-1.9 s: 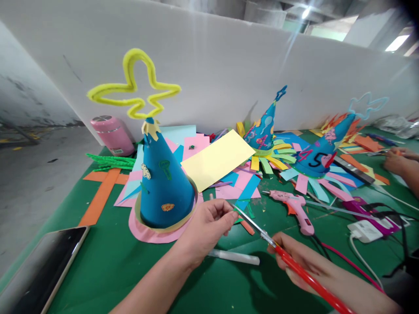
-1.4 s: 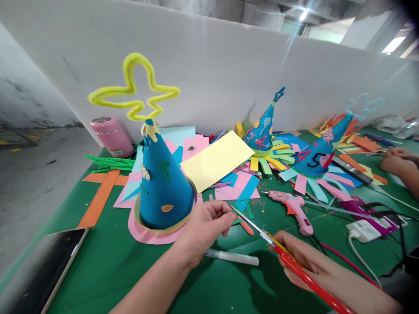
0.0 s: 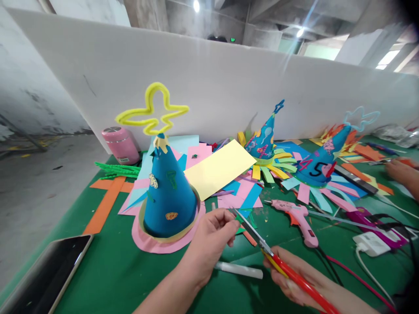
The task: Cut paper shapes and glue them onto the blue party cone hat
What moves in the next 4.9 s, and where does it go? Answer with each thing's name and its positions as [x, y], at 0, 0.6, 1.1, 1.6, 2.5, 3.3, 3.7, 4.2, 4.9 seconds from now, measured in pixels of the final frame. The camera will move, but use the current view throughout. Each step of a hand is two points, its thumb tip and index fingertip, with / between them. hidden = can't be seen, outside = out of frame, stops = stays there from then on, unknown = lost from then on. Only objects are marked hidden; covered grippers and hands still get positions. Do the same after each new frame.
red and yellow scissors: [272, 256] [266, 255] [265, 255] [269, 249] [278, 237] [278, 208] [279, 213] [277, 243] [278, 261]
small green paper piece: [238, 219] [238, 219] [238, 219] [239, 221] [247, 230] [253, 228] [251, 227] [238, 216] [242, 220]
left hand: [241, 222]/[235, 231] [240, 221]/[234, 235] [239, 221]/[232, 236] [241, 222]/[234, 237] [249, 233]/[244, 245] [245, 223]/[248, 239] [252, 229]/[249, 239] [237, 218]/[235, 226] [241, 220]/[239, 231]
right hand: [290, 276]/[268, 258] [284, 281]/[263, 276] [266, 258]/[254, 275] unknown

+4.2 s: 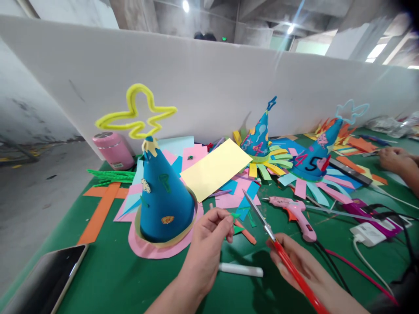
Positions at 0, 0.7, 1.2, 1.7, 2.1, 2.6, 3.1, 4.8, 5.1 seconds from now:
red and yellow scissors: [274, 241] [276, 259] [272, 257] [270, 258] [271, 258] [273, 258] [275, 259] hidden [272, 259]
small green paper piece: [234, 216] [238, 220] [239, 223] stops
left hand: [233, 218]/[231, 226] [237, 220]/[235, 231] [239, 223]/[236, 236] [240, 223]/[237, 235] [240, 225]/[238, 238] [241, 225]/[238, 237] [241, 225]/[239, 235] [244, 226]/[238, 242] [244, 227]/[238, 243]
right hand: [285, 261]/[272, 244] [296, 285]/[273, 261] [279, 282]/[265, 269] [276, 280]/[260, 275] [270, 267]/[262, 279] [276, 271]/[266, 274] [287, 283]/[267, 267] unknown

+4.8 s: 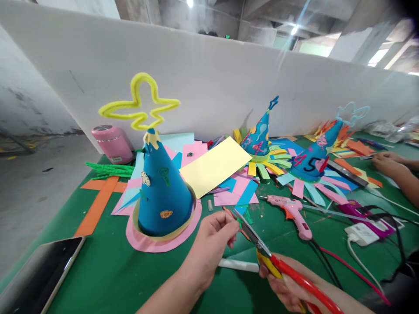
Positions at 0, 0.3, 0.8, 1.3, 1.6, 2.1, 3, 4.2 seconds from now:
red and yellow scissors: hidden [268, 256] [268, 255] [273, 240] [274, 237] [269, 214] [271, 210] [281, 254]
small green paper piece: [239, 222] [239, 221] [239, 221] [244, 225] [245, 227] [253, 239] [253, 233] [237, 223]
left hand: [242, 222]/[236, 237] [242, 223]/[236, 238] [242, 222]/[236, 236] [246, 226]/[241, 240] [246, 229]/[240, 241] [251, 245]/[246, 252] [248, 224]/[249, 241] [239, 218]/[234, 228]

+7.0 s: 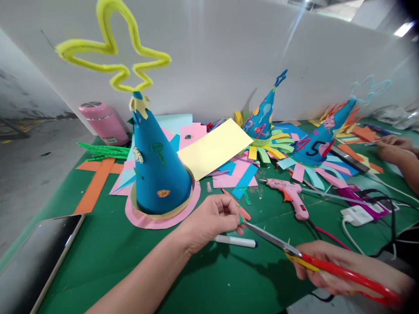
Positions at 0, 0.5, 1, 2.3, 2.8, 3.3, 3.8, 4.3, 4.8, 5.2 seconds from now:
red and yellow scissors: [299, 256] [292, 243] [286, 232] [268, 189] [274, 194] [266, 191] [266, 191] [274, 227] [281, 244] [285, 246]
small green paper piece: [240, 221] [241, 222] [240, 205] [246, 208] [247, 210] [248, 214] [245, 208] [229, 195] [233, 198] [235, 200]
left hand: [241, 225]/[238, 223] [240, 227]/[243, 225] [243, 205]/[238, 213] [249, 211]/[245, 216] [249, 211]/[246, 217] [251, 218]/[248, 220] [248, 212]/[243, 217] [231, 194]/[226, 200] [236, 197]/[230, 202] [237, 199]/[231, 204]

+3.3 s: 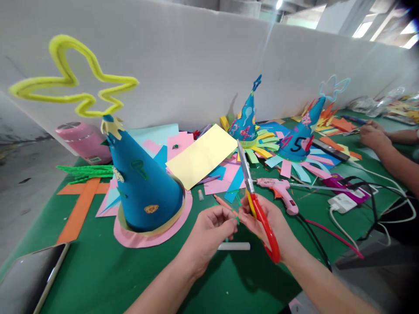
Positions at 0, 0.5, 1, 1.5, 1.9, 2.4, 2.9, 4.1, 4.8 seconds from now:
red and yellow scissors: [252, 194] [252, 193] [264, 227] [272, 244] [276, 245] [278, 246] [281, 247] hidden [284, 248]
small green paper piece: [237, 219] [233, 214] [215, 203] [220, 205] [221, 208] [223, 212] [224, 213] [226, 217] [226, 217]
left hand: [240, 222]/[236, 226] [236, 217]/[232, 223] [217, 202]/[213, 209] [222, 204]/[217, 210] [224, 206]/[218, 212] [226, 210]/[220, 214] [228, 213]/[221, 216] [231, 214]/[225, 218] [230, 214]/[226, 219]
right hand: [237, 214]/[242, 206] [232, 215]/[240, 205] [268, 241]/[259, 232] [280, 260]/[269, 257] [285, 263]/[275, 265] [289, 261]/[281, 268] [292, 263]/[286, 271] unknown

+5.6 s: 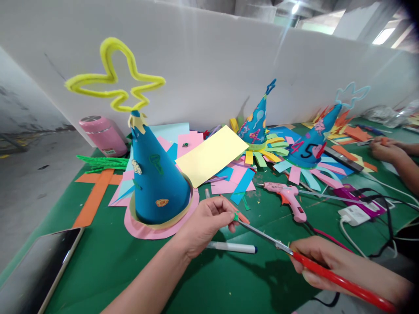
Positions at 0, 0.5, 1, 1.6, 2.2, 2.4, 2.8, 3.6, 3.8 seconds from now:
red and yellow scissors: [291, 253] [287, 247] [279, 227] [269, 202] [261, 226] [262, 230] stops
small green paper piece: [236, 217] [235, 212] [226, 198] [244, 216] [223, 198] stops
left hand: [239, 215]/[236, 219] [237, 209]/[233, 215] [226, 196]/[224, 203] [244, 216]/[242, 223] [224, 197]/[221, 201] [221, 195]/[218, 199] [223, 196]/[221, 200] stops

